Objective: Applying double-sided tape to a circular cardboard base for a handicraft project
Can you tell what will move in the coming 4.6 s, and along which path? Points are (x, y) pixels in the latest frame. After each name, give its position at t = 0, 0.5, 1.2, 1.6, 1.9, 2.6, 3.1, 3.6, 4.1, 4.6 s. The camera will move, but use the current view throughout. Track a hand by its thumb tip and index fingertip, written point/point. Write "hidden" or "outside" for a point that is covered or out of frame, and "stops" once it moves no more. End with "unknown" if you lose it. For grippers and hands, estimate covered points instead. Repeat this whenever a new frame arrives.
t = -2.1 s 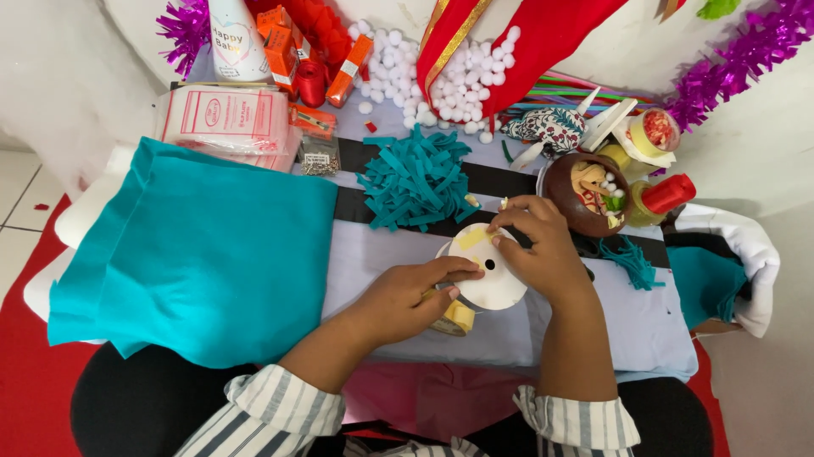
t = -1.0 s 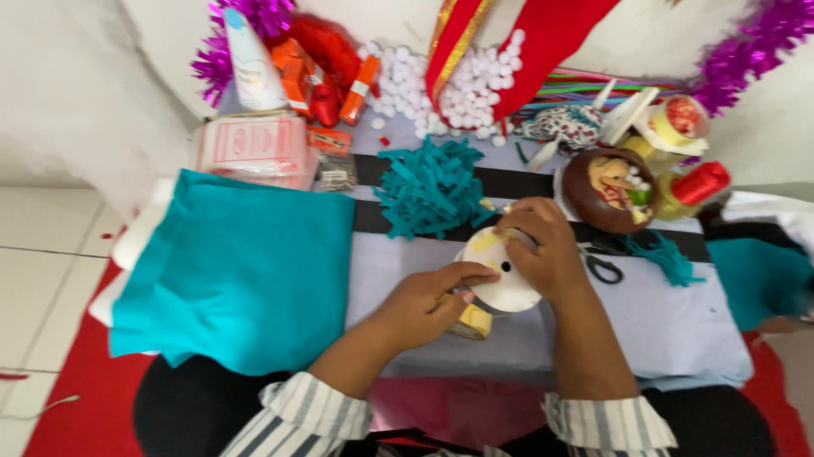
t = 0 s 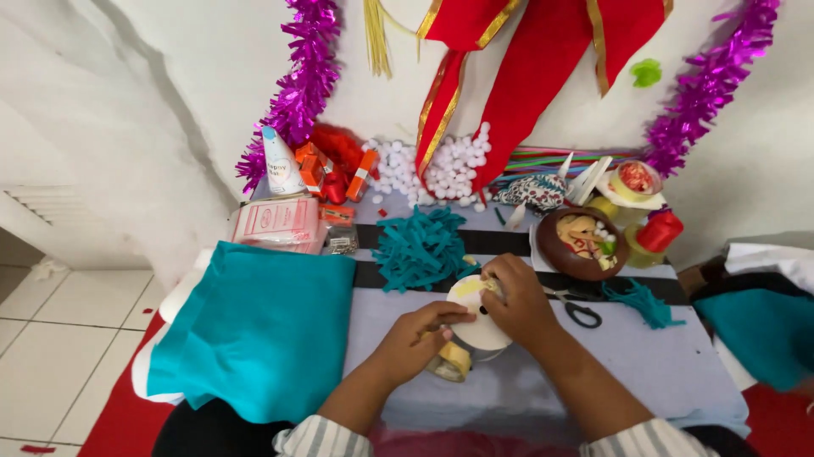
crumpled yellow tape scrap: (490, 283) (490, 279) (492, 280) (496, 281) (498, 280) (513, 274) (539, 248) (487, 283) (475, 284) (473, 276)
right hand: (487, 295)/(487, 282) (497, 287)/(485, 279) (494, 281)/(488, 280) (497, 289)/(489, 284) (494, 288)/(489, 286) (503, 271)/(504, 279) (529, 250)/(522, 250) (491, 288)/(488, 280) (483, 283)/(471, 274) (475, 281)/(471, 262)

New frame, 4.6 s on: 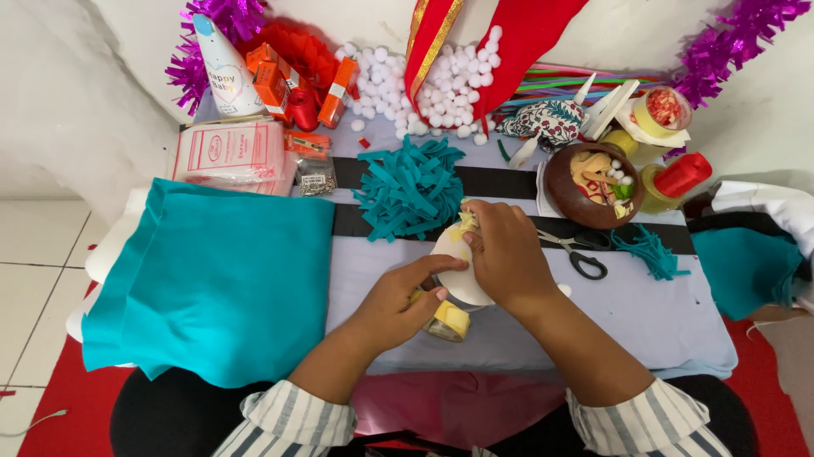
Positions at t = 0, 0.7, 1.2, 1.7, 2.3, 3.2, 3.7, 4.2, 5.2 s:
yellow double-sided tape roll: (445, 319) (446, 319) (443, 314) (439, 313) (439, 312) (439, 311) (438, 312) (436, 308) (437, 294)
white circular cardboard spool: (469, 263) (470, 268) (477, 265) (472, 268) (473, 266) (477, 266) (477, 264) (474, 254) (479, 249)
crumpled yellow tape scrap: (467, 222) (457, 237) (480, 234) (463, 255) (469, 249) (477, 251) (497, 240) (480, 289) (498, 283)
left hand: (442, 284)/(464, 261) (439, 287)/(460, 264) (438, 283)/(458, 253) (435, 278)/(451, 246) (433, 278)/(450, 246) (434, 277)/(453, 248) (433, 276)/(453, 252) (431, 271)/(456, 262) (423, 257)/(424, 276)
right hand: (469, 229)/(465, 206) (463, 238)/(456, 224) (480, 251)/(476, 226) (476, 259)/(456, 246) (467, 261)/(462, 241) (472, 262)/(471, 251) (500, 251)/(497, 235) (471, 299)/(483, 289) (513, 275)/(513, 270)

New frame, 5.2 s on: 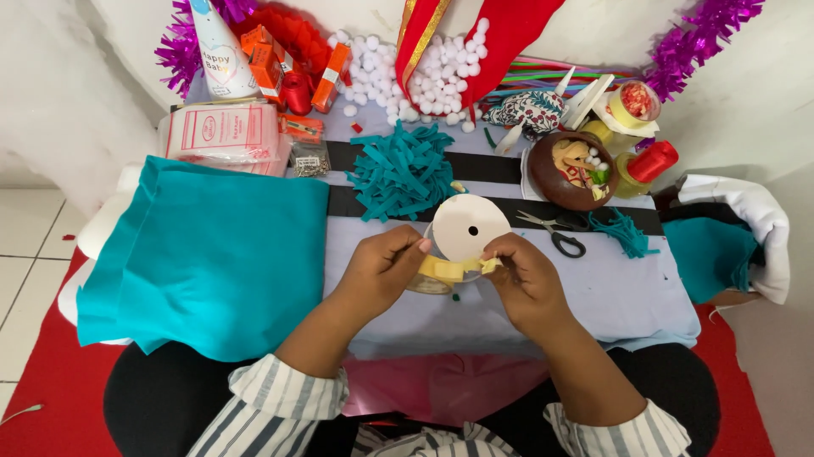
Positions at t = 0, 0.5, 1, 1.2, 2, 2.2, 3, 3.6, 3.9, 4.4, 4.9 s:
yellow double-sided tape roll: (432, 273) (400, 231) (391, 223) (396, 257) (392, 218) (390, 223) (382, 243) stops
crumpled yellow tape scrap: (488, 264) (508, 234) (472, 262) (468, 269) (461, 271) (454, 273) (448, 272) (459, 277) (458, 270) (452, 274) (437, 263)
left hand: (419, 238)/(419, 257) (388, 221)/(400, 207) (395, 230)/(397, 202) (397, 228)/(399, 209) (383, 220)/(389, 194) (416, 245)/(424, 228) (445, 268)/(447, 250) (453, 276)/(455, 254) (458, 277)/(452, 249) (458, 282)/(452, 253) (443, 270)/(435, 242)
right hand: (503, 256)/(503, 252) (515, 243)/(511, 229) (480, 270)/(480, 263) (475, 277)/(476, 268) (469, 277)/(466, 269) (466, 284)/(462, 273) (457, 289)/(474, 257) (465, 282)/(465, 274) (465, 284)/(467, 262) (465, 275)/(469, 269) (453, 284)/(447, 273)

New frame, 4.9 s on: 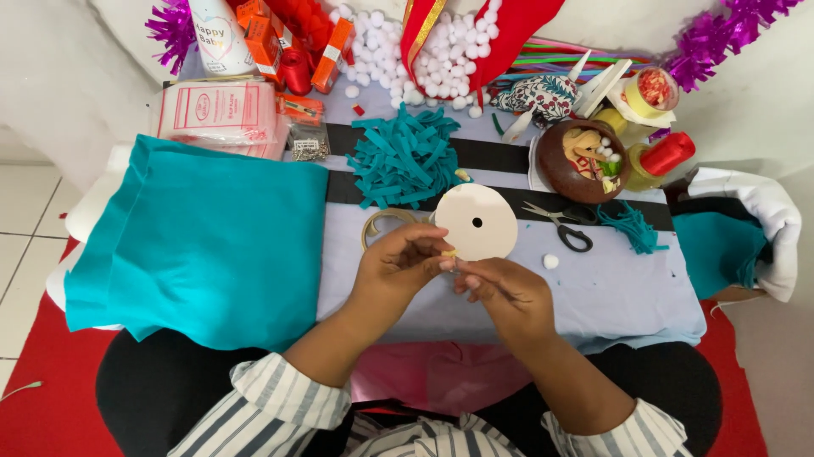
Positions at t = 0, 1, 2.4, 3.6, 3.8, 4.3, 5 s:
yellow double-sided tape roll: (388, 231) (388, 231) hidden (453, 274) (447, 290) (466, 303) (480, 339)
crumpled yellow tape scrap: (449, 255) (468, 265) hidden (540, 236) stops
left hand: (454, 262)/(446, 233) (466, 266)/(457, 238) (426, 268)/(427, 225) (467, 292)/(483, 273) (463, 283)/(478, 259) (468, 316)/(482, 270) (503, 349)/(491, 263)
right hand: (464, 277)/(458, 266) (473, 275)/(486, 234) (622, 207)/(605, 188) (458, 314)/(477, 252) (490, 291)/(493, 257) (502, 292)/(514, 274) (524, 305)/(538, 296)

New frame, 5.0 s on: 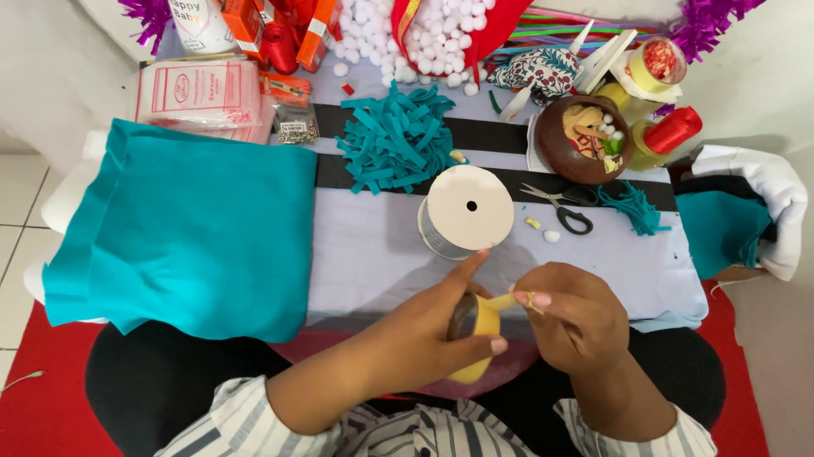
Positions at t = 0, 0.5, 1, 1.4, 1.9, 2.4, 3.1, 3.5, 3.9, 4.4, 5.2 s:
yellow double-sided tape roll: (472, 338) (456, 357) (446, 342) (419, 305) (433, 320) (439, 328) (429, 352) (435, 362) (433, 356) (428, 350) (426, 349)
black-handled scissors: (562, 207) (562, 207) (568, 208) (567, 217) (516, 291) (508, 296) (579, 245) (539, 251) (577, 196) (538, 208) (677, 196)
crumpled yellow tape scrap: (533, 223) (533, 223) (533, 223) (533, 223) (533, 223) (533, 223) (533, 223) (533, 223) (533, 223) (530, 235) (645, 211)
short yellow tape piece: hidden hidden hidden hidden hidden hidden (477, 256) (490, 280) (547, 215) hidden hidden
left hand: (496, 347)/(485, 255) (470, 340)/(506, 276) (472, 326)/(492, 271) (450, 314)/(451, 220) (465, 333)/(471, 234) (476, 339)/(481, 247) (468, 348)/(485, 267) (471, 366)/(503, 302) (468, 356)/(494, 302) (463, 345)/(483, 295) (454, 345)/(483, 298)
right hand: (520, 299)/(534, 291) (494, 273)/(504, 238) (593, 226)/(582, 197) (574, 241)/(574, 213) (513, 320)/(498, 274) (502, 319)/(494, 285) (539, 279)/(556, 220) (503, 270)/(522, 226) (549, 211)/(576, 174) (536, 224)/(532, 195) (657, 211)/(686, 185)

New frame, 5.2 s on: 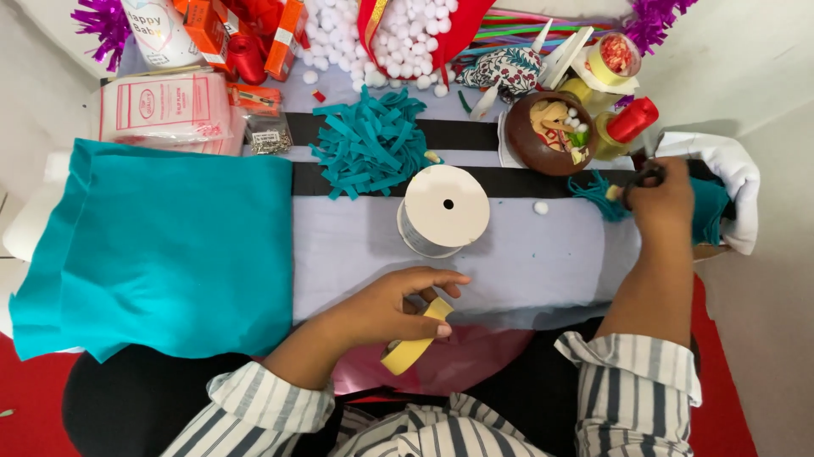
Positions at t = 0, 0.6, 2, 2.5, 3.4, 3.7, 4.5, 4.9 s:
yellow double-sided tape roll: (413, 339) (410, 337) (417, 311) (425, 309) (429, 304) (406, 301) (405, 320) (371, 292)
black-handled scissors: (641, 178) (642, 172) (462, 260) (480, 252) (505, 240) (507, 248) (484, 258) (489, 293)
crumpled yellow tape scrap: (613, 193) hidden (582, 185) stops
small bunch of teal felt strips: (596, 196) (594, 190) (579, 188) stops
left hand: (440, 332)/(465, 285) (437, 327)/(462, 281) (445, 311)/(434, 220) (424, 270)/(446, 235) (416, 291)/(439, 256) (415, 295)/(442, 255) (426, 318)/(450, 273) (398, 287)/(416, 237)
right hand: (624, 193)/(649, 167) (630, 190)/(650, 163) (441, 277)/(457, 244) (459, 260)/(477, 235) (483, 249)/(513, 228) (470, 266)/(505, 228) (455, 275)/(479, 232) (472, 322)/(469, 284)

